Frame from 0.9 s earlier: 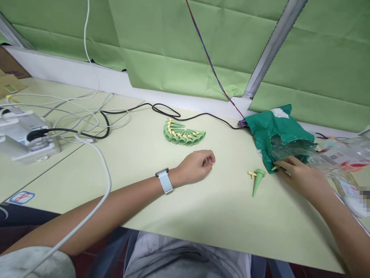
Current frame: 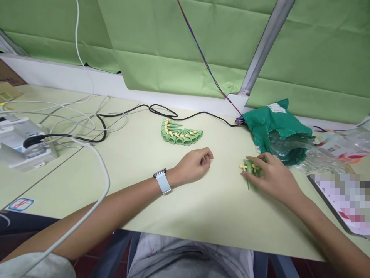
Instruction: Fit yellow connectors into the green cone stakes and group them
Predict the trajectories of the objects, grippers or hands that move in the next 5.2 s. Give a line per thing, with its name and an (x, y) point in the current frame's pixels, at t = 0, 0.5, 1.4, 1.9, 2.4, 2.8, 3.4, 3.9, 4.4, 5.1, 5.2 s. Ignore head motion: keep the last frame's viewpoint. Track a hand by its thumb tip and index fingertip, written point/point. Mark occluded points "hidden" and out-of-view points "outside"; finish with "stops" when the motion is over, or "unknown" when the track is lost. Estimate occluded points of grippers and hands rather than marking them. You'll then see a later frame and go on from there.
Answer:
green cone stake: (249, 170) (222, 153) (217, 155) (215, 154) (211, 153) (211, 151) (214, 134) (199, 129) stops
green cone stake: hidden hidden (263, 175) (263, 175) (263, 175) (263, 175) (263, 175) (263, 175) (263, 175) (263, 175) (248, 167)
left hand: (208, 162)/(213, 162) (211, 158)/(213, 149) (218, 163)/(220, 151) (216, 161)/(214, 151) (216, 159)/(213, 152) (215, 155)/(209, 148) (210, 158)/(210, 155) (209, 159)/(210, 156) stops
right hand: (246, 170)/(248, 158) (220, 157)/(217, 143) (217, 161)/(214, 148) (216, 160)/(213, 152) (219, 160)/(212, 157) (222, 156)/(217, 153) (220, 130)/(211, 130) (204, 128)/(203, 130) (201, 126)/(198, 130) (248, 154)/(248, 154) (257, 172)/(254, 163)

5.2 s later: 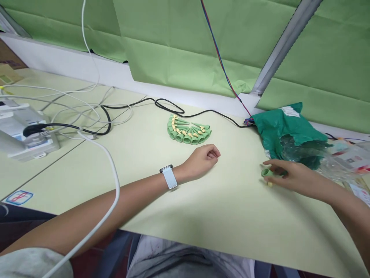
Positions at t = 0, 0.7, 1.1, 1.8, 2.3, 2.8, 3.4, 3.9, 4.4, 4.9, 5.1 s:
green cone stake: (269, 174) (210, 115) (196, 115) (202, 124) (204, 125) hidden hidden (209, 125) (223, 135) (223, 147) (216, 145)
left hand: (218, 160)/(220, 158) (216, 160)/(219, 159) (216, 160)/(219, 159) (217, 159)/(219, 159) (216, 159)/(219, 159) (191, 130)/(195, 127) (184, 124)/(185, 125) (184, 124)/(185, 123) (196, 133)/(201, 126) (225, 152)/(229, 142) (226, 153)/(225, 143)
right hand: (266, 176)/(263, 166) (206, 115)/(208, 114) (202, 114)/(206, 114) (203, 123)/(200, 121) (212, 121)/(211, 116) (222, 139)/(220, 133) (207, 142)/(207, 127) (216, 129)/(212, 125) (225, 140)/(227, 140) (234, 142)/(228, 153) (226, 147)/(224, 158)

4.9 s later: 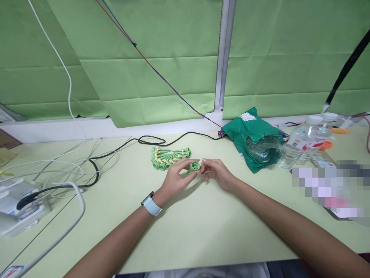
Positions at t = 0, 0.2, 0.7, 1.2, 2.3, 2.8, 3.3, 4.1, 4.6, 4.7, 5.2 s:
green cone stake: (195, 166) (190, 167) (189, 174) (189, 175) (189, 176) (190, 175) (189, 175) (186, 172) (190, 175) (192, 175) (195, 174)
yellow cross-shaped valve piece: hidden hidden (197, 174) (194, 171) (196, 171) (196, 170) (199, 171) (209, 182) stops
left hand: (197, 170)/(199, 160) (197, 171)/(197, 162) (196, 172)/(196, 173) (196, 171)/(194, 170) (196, 172)/(195, 170) (195, 171)/(195, 171) (194, 171)/(193, 169) (191, 168)/(190, 166) (195, 170)/(195, 167) (197, 172)/(197, 170) (195, 171)/(195, 160)
right hand: (201, 160)/(201, 170) (196, 166)/(200, 175) (194, 175)/(198, 173) (196, 170)/(196, 170) (195, 175)/(195, 168) (195, 173)/(196, 170) (198, 170)/(200, 169) (211, 184)/(209, 183) (202, 168)/(202, 170) (199, 171)/(198, 170) (197, 173)/(199, 170)

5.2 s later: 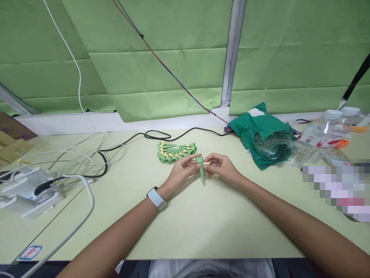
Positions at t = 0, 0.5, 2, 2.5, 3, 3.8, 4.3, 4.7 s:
green cone stake: (201, 168) (201, 171) (195, 168) (195, 168) (197, 169) (207, 142) (209, 134) (209, 134)
yellow cross-shaped valve piece: (214, 176) (214, 176) (214, 176) (224, 160) (231, 149) (233, 151) stops
yellow connector tube: (206, 164) (206, 166) (230, 143) stops
left hand: (202, 164)/(201, 155) (204, 167)/(202, 161) (199, 162)/(195, 161) stops
right hand: (203, 167)/(205, 165) (202, 169)/(205, 169) (231, 138)/(230, 139) (223, 167)/(219, 170) (233, 148)/(231, 149) (214, 144)/(212, 143) (199, 142)/(193, 141) (204, 146)/(197, 144)

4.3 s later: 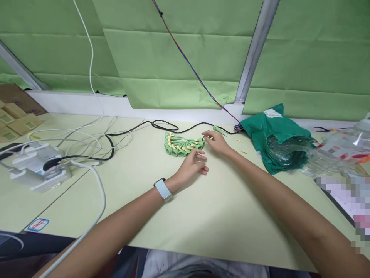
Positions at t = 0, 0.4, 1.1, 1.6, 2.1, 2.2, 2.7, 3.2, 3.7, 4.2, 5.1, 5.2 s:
green cone stake: (201, 141) (203, 140) (207, 164) (208, 164) (208, 167) stops
left hand: (206, 163)/(205, 155) (205, 162)/(203, 154) (211, 158)/(215, 160) (212, 164)/(213, 161) (219, 169)/(215, 166) (218, 169)/(216, 167) (216, 168)/(212, 167) (217, 169)/(212, 170) (217, 165)/(214, 166) (219, 167)/(214, 166) (217, 166)/(214, 165) (217, 165)/(214, 165)
right hand: (208, 137)/(201, 135) (212, 142)/(205, 139) (220, 166)/(213, 161) (214, 163)/(214, 163) (213, 167)/(214, 172) (214, 168)/(215, 173) (214, 164)/(214, 173) (213, 169)/(213, 172) (214, 166)/(215, 166) stops

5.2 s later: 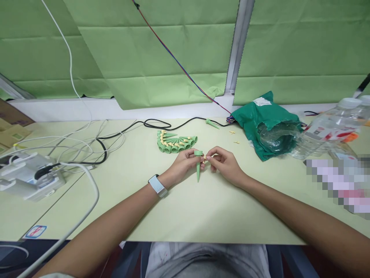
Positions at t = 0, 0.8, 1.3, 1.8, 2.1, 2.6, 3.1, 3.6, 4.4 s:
green cone stake: (198, 163) (197, 162) (196, 162) (197, 163) (198, 163) (201, 164) (203, 165) (203, 164) (195, 156)
yellow cross-shaped valve piece: (207, 158) (213, 156) (236, 145) stops
yellow connector tube: (204, 158) (204, 157) (203, 158) (204, 159) (205, 159) (207, 158) (209, 159) (209, 158) (236, 134)
left hand: (207, 158)/(204, 158) (204, 157)/(201, 156) (204, 158)/(201, 157) (205, 158)/(200, 158) (207, 159)/(203, 157) (208, 161)/(205, 160) (208, 162)/(204, 163) (208, 160)/(204, 162) (200, 153)/(197, 153)
right hand: (206, 158)/(207, 159) (212, 157)/(214, 156) (240, 147)/(239, 147) (240, 145)/(239, 144) (218, 152)/(217, 155) (206, 160)/(206, 163) (206, 164)/(208, 163) (206, 160)/(208, 163) (237, 132)/(235, 133)

